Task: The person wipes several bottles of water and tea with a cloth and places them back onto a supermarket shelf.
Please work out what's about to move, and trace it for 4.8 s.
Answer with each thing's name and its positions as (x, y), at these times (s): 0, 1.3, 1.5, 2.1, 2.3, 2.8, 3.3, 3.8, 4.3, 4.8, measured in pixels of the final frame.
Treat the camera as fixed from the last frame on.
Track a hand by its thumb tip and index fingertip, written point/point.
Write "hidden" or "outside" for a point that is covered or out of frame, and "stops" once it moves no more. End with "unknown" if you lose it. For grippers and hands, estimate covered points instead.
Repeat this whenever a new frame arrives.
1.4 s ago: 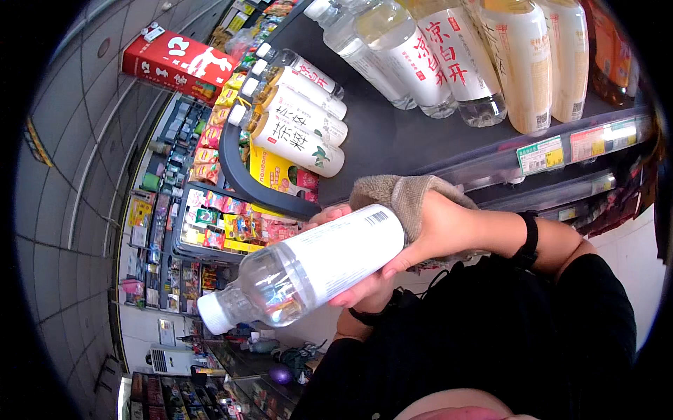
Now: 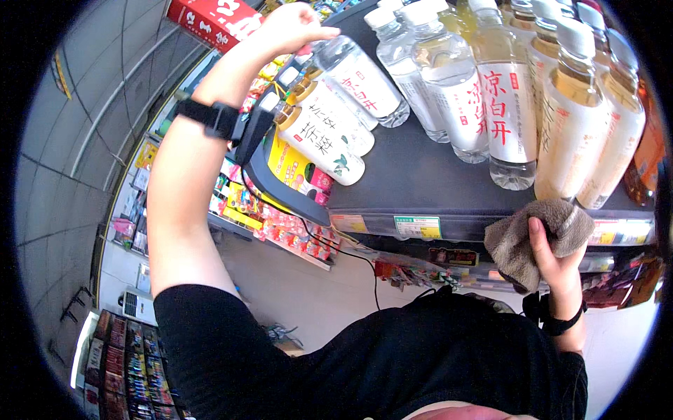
gray-brown cloth: (531, 241) (531, 240) (535, 242) (533, 240) (533, 241) (531, 240) (506, 259) (534, 279) (526, 284) (530, 283)
clear water bottle with white and red label: (360, 79) (362, 64) (362, 64) (364, 67) (364, 69) (365, 63) stops
clear water bottle with white and red label: (410, 79) (410, 79) (410, 79) (410, 79) (410, 79) (410, 79) (384, 98) (409, 269) (423, 274) (429, 265)
left hand: (330, 36)/(307, 38) (326, 10)/(306, 7) (335, 28)/outside (344, 50)/(341, 29) (343, 57)/(339, 30) (402, 88)/(364, 53) (411, 113)/(385, 77) (408, 298)/(382, 229) (415, 291)/(410, 241) (420, 277)/(413, 233)
right hand: (530, 221)/(538, 208) (528, 231)/(532, 213) (527, 232)/(533, 214) (535, 228)/(538, 211) (531, 232)/(535, 213) (531, 234)/(531, 217) (509, 288)/(500, 246) (455, 308)/(503, 201) (464, 284)/(500, 215) (464, 287)/(490, 233)

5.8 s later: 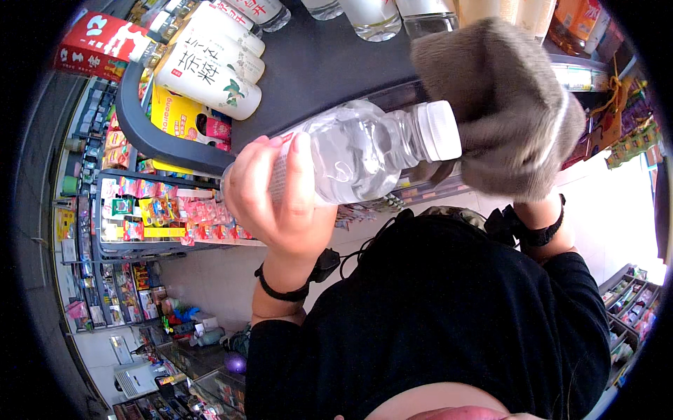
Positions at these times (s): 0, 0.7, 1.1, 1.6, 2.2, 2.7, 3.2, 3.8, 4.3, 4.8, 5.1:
gray-brown cloth: (503, 110) (479, 143) (455, 143) (444, 163) (426, 152) (371, 150) (450, 109) (526, 113) (528, 96) stops
clear water bottle with white and red label: (331, 160) (374, 151) (396, 144) (402, 100) (369, 98) (251, 151) (303, 96) (350, 118) (239, 5) (243, 13) (237, 19)
left hand: (316, 153)/(302, 136) (382, 183)/(348, 117) (415, 193)/(363, 113) (389, 178)/(323, 122) (328, 167)/(339, 125) (272, 165)/(202, 104) (271, 133)/(217, 62) (190, 36)/(230, 42) outside outside outside
right hand: (465, 116)/(485, 60) (429, 154)/(423, 102) (400, 145)/(378, 94) (407, 160)/(406, 103) (380, 173)/(371, 117) (346, 194)/(326, 127) (399, 96)/(400, 56) (414, 154)/(400, 83) (480, 93)/(486, 53) (487, 88)/(482, 62) (494, 91)/(489, 58)

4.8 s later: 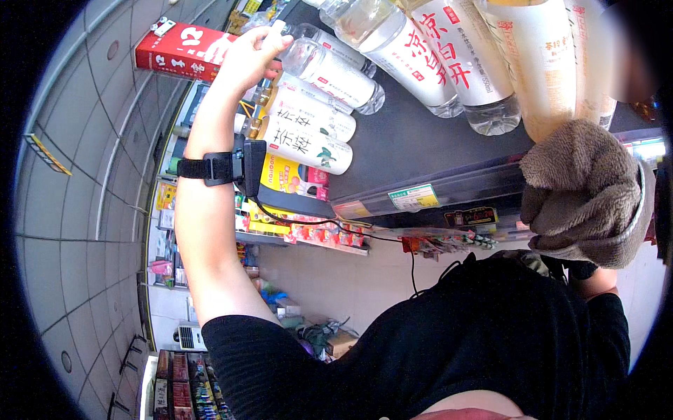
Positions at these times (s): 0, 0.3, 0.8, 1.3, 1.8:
gray-brown cloth: (585, 193) (586, 197) (581, 200) (580, 202) (559, 198)
clear water bottle with white and red label: (405, 55) (405, 55) (405, 55) (405, 55) (354, 78)
left hand: (291, 39)/(282, 38) (289, 43)/(277, 49) (294, 43)/(283, 47) (427, 80)/(365, 44) (407, 100)/(357, 82)
right hand: (541, 182)/(546, 143) (545, 189)/(550, 144) (570, 170)/(553, 149) (553, 182)/(550, 169) (527, 179)/(534, 141)

